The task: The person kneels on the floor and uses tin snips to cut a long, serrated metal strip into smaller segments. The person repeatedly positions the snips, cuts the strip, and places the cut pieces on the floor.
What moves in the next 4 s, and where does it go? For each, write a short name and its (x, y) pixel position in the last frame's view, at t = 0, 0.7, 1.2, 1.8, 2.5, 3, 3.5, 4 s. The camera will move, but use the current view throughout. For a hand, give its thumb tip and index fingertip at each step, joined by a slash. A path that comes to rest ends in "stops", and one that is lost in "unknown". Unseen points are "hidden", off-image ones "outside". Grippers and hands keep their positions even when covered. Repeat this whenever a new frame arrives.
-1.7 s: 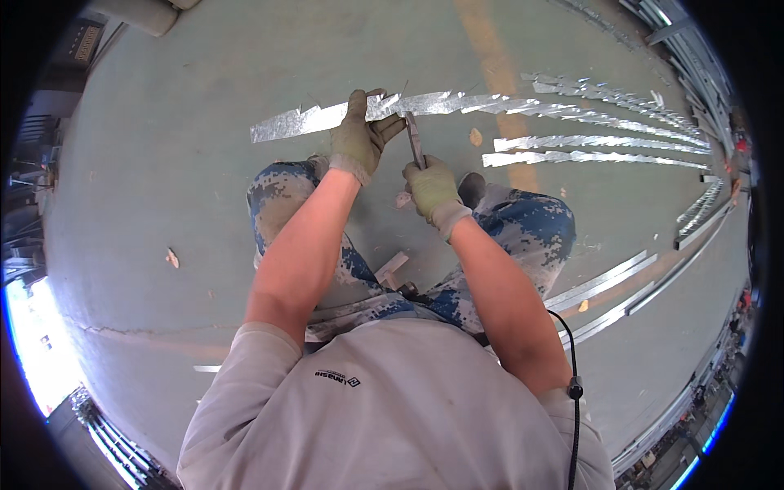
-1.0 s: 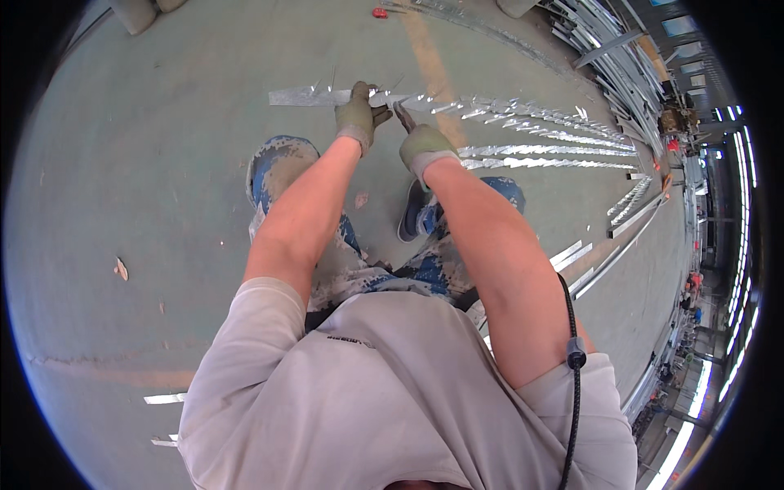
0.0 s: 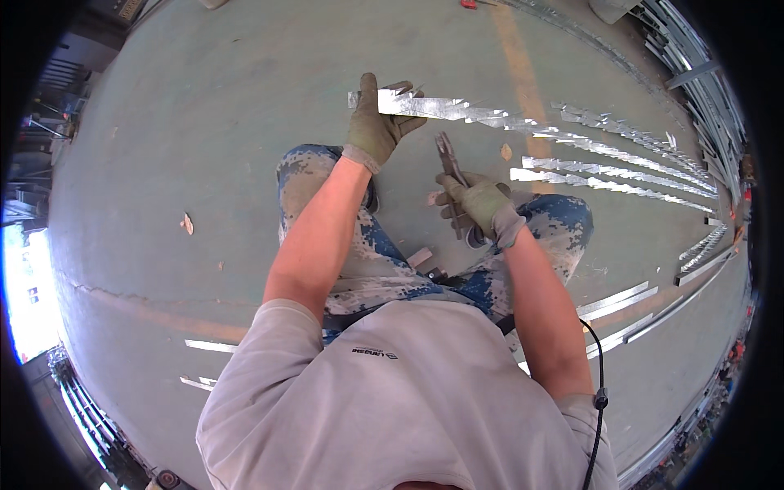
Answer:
long serrated metal strip: (545, 131) (538, 124) (539, 119) stops
tin snips: (452, 171) (418, 164) (414, 158) (411, 157) (416, 161) (415, 147) (417, 158) (421, 152)
left hand: (364, 77)/(409, 89) (356, 81)/(407, 91) (343, 81)/(405, 88) (336, 80)/(408, 84) (351, 78)/(405, 89) (340, 80)/(393, 86) (343, 76)/(401, 81) (347, 77)/(400, 80)
right hand: (444, 177)/(442, 184) (408, 162)/(400, 174) (405, 164)/(404, 177) (404, 167)/(401, 175) (409, 164)/(400, 181) (413, 155)/(393, 171) (410, 162)/(396, 170) (409, 158)/(400, 164)

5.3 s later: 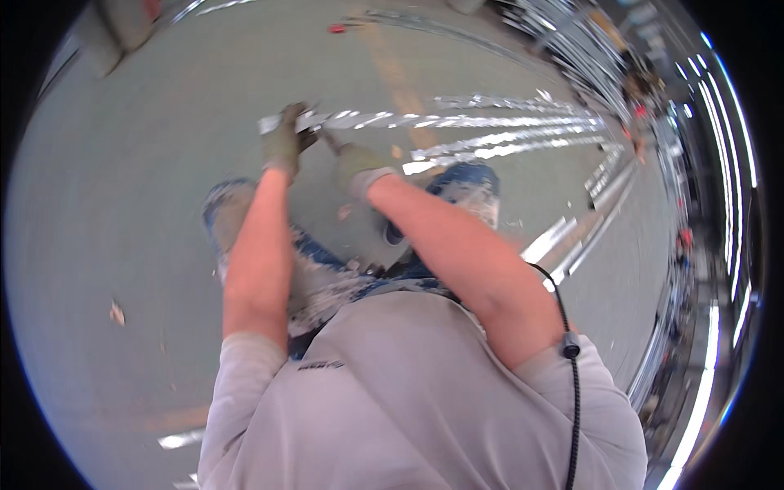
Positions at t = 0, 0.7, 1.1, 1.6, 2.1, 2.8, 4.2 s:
long serrated metal strip: (447, 121) (486, 112) (499, 91) (498, 102) (482, 104) (494, 114) (494, 114)
tin snips: (334, 145) (373, 190) (384, 189) (370, 196) (362, 203) (355, 196) (351, 203)
left hand: (305, 118)/(304, 106) (283, 100)/(293, 100) (391, 77)/(395, 82) (397, 96)/(397, 99) (399, 104)/(404, 107) (357, 99)/(355, 111) (365, 173)/(362, 182)
right hand: (342, 168)/(342, 158) (365, 205)/(366, 207) (376, 195)/(373, 201) (366, 198)/(360, 204) (363, 206)/(358, 210) (353, 205)/(350, 209) (370, 185)/(361, 194)

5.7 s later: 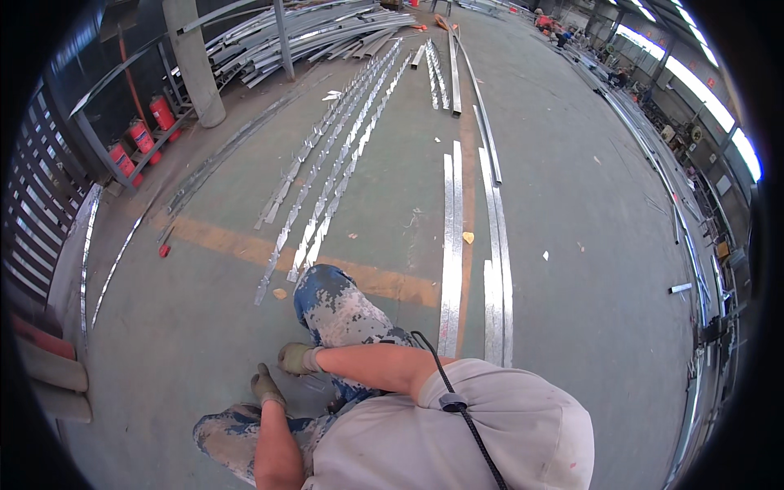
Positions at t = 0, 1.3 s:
left hand: (264, 359)/(264, 367) (245, 344)/(258, 351)
right hand: (286, 364)/(290, 367) (271, 356)/(249, 351)

